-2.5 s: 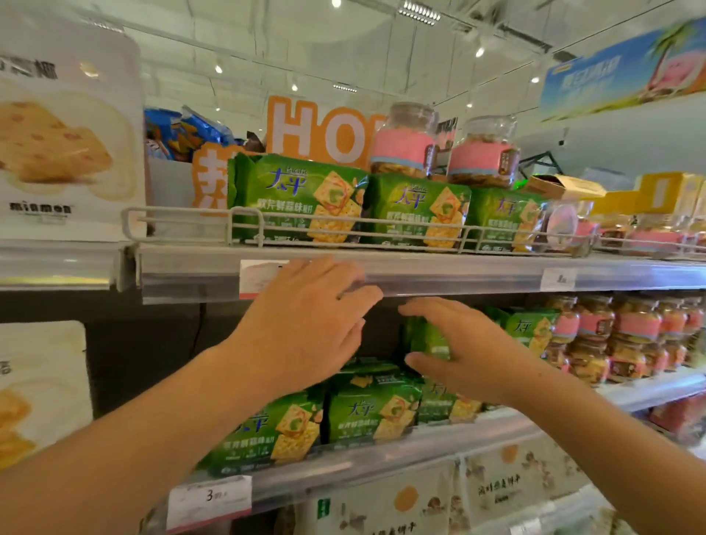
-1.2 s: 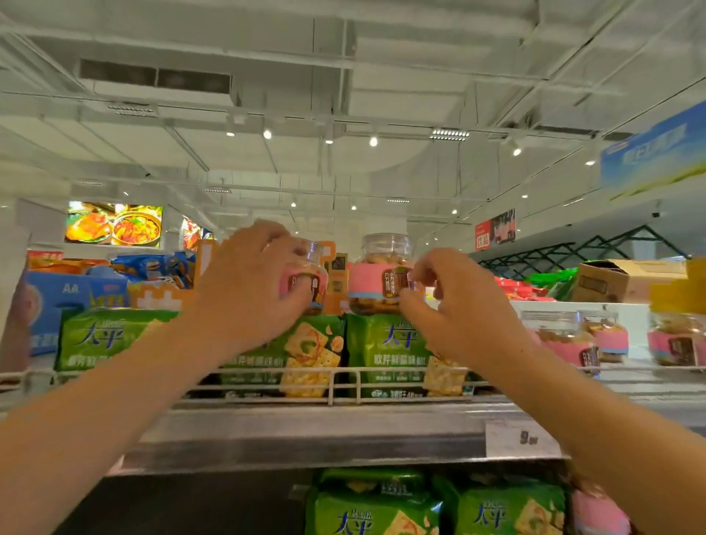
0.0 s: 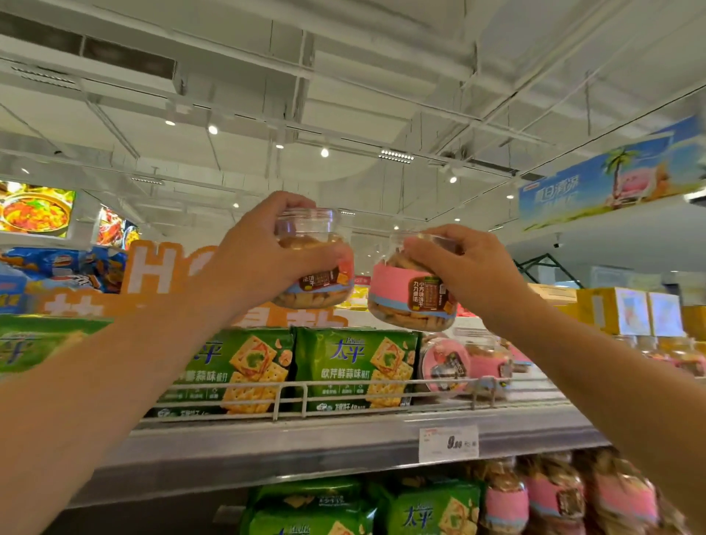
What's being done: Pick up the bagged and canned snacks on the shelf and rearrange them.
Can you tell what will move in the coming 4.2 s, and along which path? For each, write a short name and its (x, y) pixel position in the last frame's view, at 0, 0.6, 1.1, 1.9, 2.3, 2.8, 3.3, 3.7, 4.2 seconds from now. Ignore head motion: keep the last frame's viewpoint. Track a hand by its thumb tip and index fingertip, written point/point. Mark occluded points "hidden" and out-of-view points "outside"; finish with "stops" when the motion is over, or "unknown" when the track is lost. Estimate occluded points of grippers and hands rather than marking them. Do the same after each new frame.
clear biscuit jar with pink label: (313, 259) outside outside (560, 344) (544, 367) (540, 367) stops
clear biscuit jar with pink label: (414, 282) outside outside (590, 342) (578, 365) stops
clear biscuit jar with pink label: (488, 366) (488, 366) (488, 366) (488, 366) (488, 366) (488, 366) (488, 366) (488, 366) (471, 364)
left hand: (354, 249)/(324, 204) outside outside/(697, 303) (600, 346)/(549, 324) (595, 365)/(526, 328) (578, 369)/(545, 326) (580, 331)/(540, 306) (468, 333)/(448, 322) (440, 349)/(442, 331)
right hand: (412, 236)/(411, 241) outside outside (591, 318)/(581, 300) (575, 338)/(560, 327) (577, 336)/(558, 330) (574, 330)/(553, 310) (497, 343)/(478, 321) (468, 342)/(453, 328)

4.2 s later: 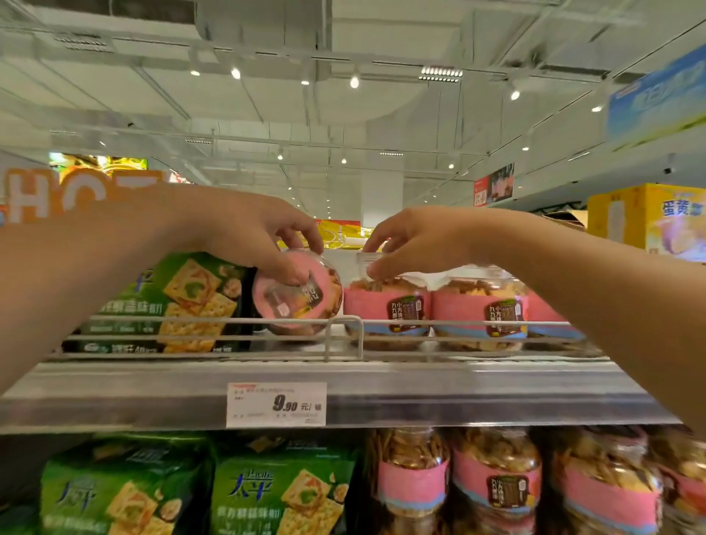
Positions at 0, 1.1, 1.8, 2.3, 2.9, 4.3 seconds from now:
clear biscuit jar with pink label: (296, 292) (298, 302) (316, 208) (457, 197) (475, 212) (471, 210)
clear biscuit jar with pink label: (386, 303) (385, 301) (412, 213) (564, 197) (557, 214) (580, 210)
left hand: (311, 281)/(326, 257) (330, 274)/(331, 259) (356, 166)/(351, 154) (504, 149)/(494, 146) (551, 182)/(471, 163) (674, 390)/(677, 339)
right hand: (363, 271)/(359, 254) (371, 268)/(355, 248) (404, 165)/(401, 164) (550, 149)/(544, 152) (557, 169)/(541, 177) outside

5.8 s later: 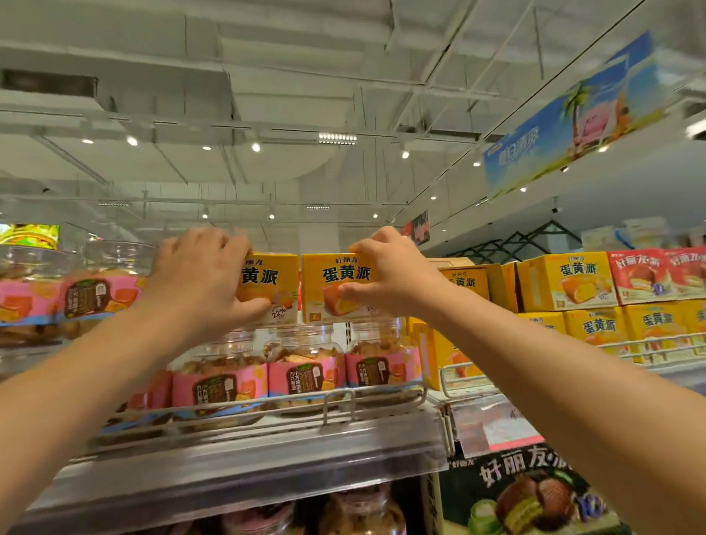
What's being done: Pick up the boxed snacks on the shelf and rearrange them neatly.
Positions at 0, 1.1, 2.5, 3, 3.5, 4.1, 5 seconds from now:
small yellow custard pie box: (259, 289) (435, 270) (452, 288) (445, 287) stops
small yellow custard pie box: (344, 287) (514, 259) (506, 284) (514, 283) (515, 284) (526, 284) (526, 284)
left hand: (276, 297)/(248, 256) (426, 281)/(429, 227) (478, 288)/(466, 266) (544, 294)/(500, 239) (524, 294)/(502, 239) (606, 377)/(574, 352) outside/(681, 338)
right hand: (335, 286)/(349, 242) (525, 266)/(519, 197) (555, 290)/(534, 257) (556, 279)/(546, 246) (548, 283)/(546, 255) (670, 362)/(635, 332) outside

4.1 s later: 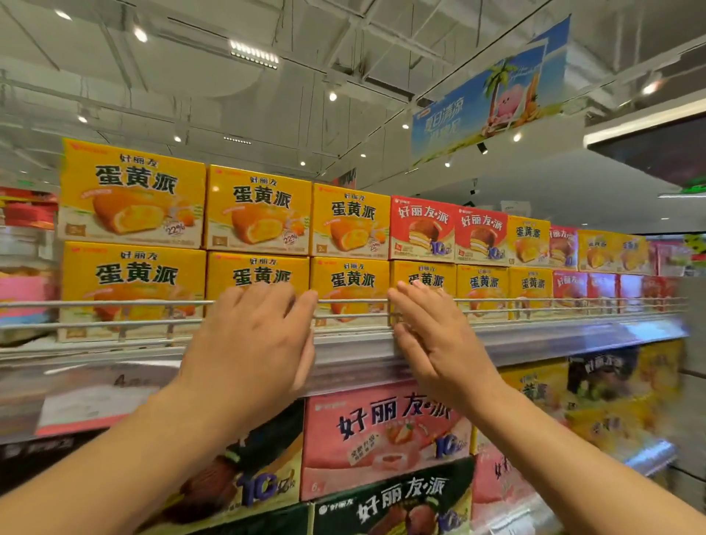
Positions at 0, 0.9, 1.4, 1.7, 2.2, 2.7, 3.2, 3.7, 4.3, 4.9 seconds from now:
small red chocolate pie box: (481, 236) (481, 236) (481, 236) (481, 236) (500, 237) (615, 302) outside outside outside outside
small yellow custard pie box: (598, 250) (598, 250) (598, 250) (598, 250) (598, 250) (598, 250) (598, 250) (598, 250) (612, 247) (661, 242)
left hand: (306, 338)/(299, 306) (471, 330)/(441, 302) (477, 323)/(445, 314) (473, 325)/(444, 314) (471, 325)/(442, 311) (623, 323)/(567, 263) outside/(701, 273) (600, 270)/(580, 223) (605, 260)/(606, 223) (670, 252)/(638, 211)
right hand: (396, 326)/(385, 289) (517, 323)/(502, 295) (486, 240)/(492, 193) (466, 249)/(464, 199) (491, 249)/(489, 207) (623, 324)/(599, 261) outside outside outside (699, 230)/(692, 205)

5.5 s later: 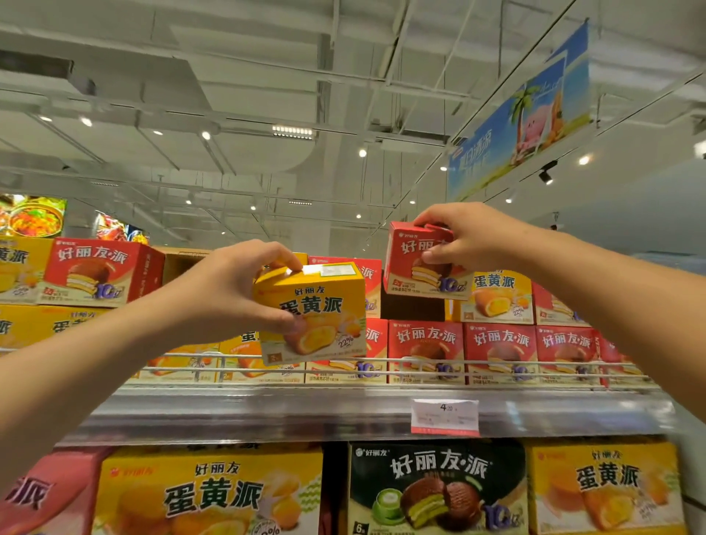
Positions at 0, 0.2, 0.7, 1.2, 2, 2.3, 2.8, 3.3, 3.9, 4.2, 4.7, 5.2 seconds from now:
small red chocolate pie box: (428, 261) (423, 271) (422, 289) stops
small yellow custard pie box: (312, 312) (322, 318) (309, 324) (337, 329) (396, 331) (324, 333) outside outside outside outside outside outside
small yellow custard pie box: (499, 296) (499, 296) (499, 296) (499, 296) (514, 286) (486, 318) (70, 301) (116, 225) (138, 239) (163, 275) (173, 277) (168, 278)
left hand: (302, 324)/(307, 268) (311, 327)/(318, 272) (298, 334)/(305, 282) (328, 336)/(334, 286) (388, 343)/(386, 289) (309, 350)/(318, 289) outside outside outside outside outside outside
right hand: (420, 254)/(412, 226) (415, 263)/(408, 237) (409, 283)/(405, 272) (442, 279)/(437, 237) (502, 305)/(490, 249) (481, 327)/(461, 262) (98, 298)/(87, 237) (127, 222)/(129, 182) (162, 240)/(153, 201) (175, 273)/(176, 243) (191, 278)/(187, 247) (80, 287)/(99, 237)

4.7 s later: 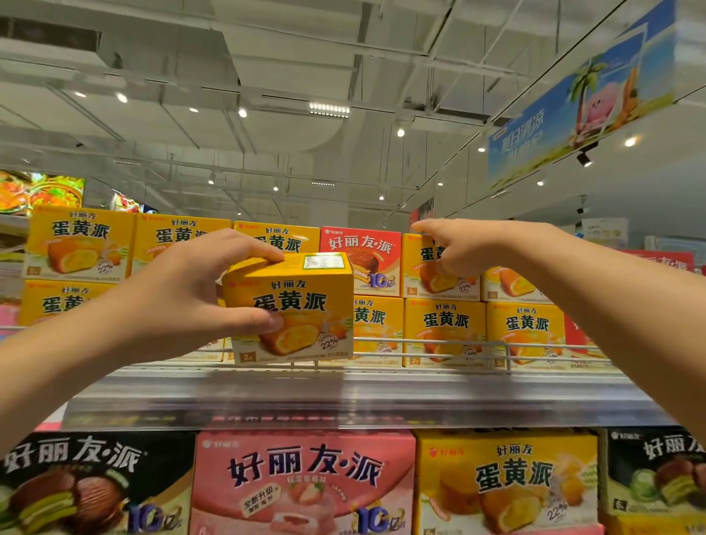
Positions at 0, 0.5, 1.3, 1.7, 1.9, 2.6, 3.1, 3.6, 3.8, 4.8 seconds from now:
small yellow custard pie box: (290, 307) (285, 305) (264, 303) (272, 308) (300, 257) (385, 227) (373, 254) (363, 261) stops
small red chocolate pie box: (362, 260) (361, 260) (369, 214) (430, 280) (456, 338) (510, 392) (488, 387) (473, 392) (473, 394) (507, 419)
left hand: (272, 323)/(289, 260) (270, 320)/(285, 256) (251, 322)/(266, 255) (257, 324)/(276, 263) (285, 270)/(301, 216) (375, 227)/(371, 210) (366, 253)/(361, 232) (359, 261)/(357, 231) (381, 254)/(381, 212) (418, 250)/(414, 235)
right hand: (434, 266)/(411, 235) (356, 276)/(362, 226) (375, 229)/(369, 170) (430, 285)/(429, 231) (456, 342)/(451, 284) (519, 398)/(507, 330) (500, 393)/(482, 324) (479, 394)/(467, 332) (480, 396)/(466, 333) (512, 417)/(502, 354)

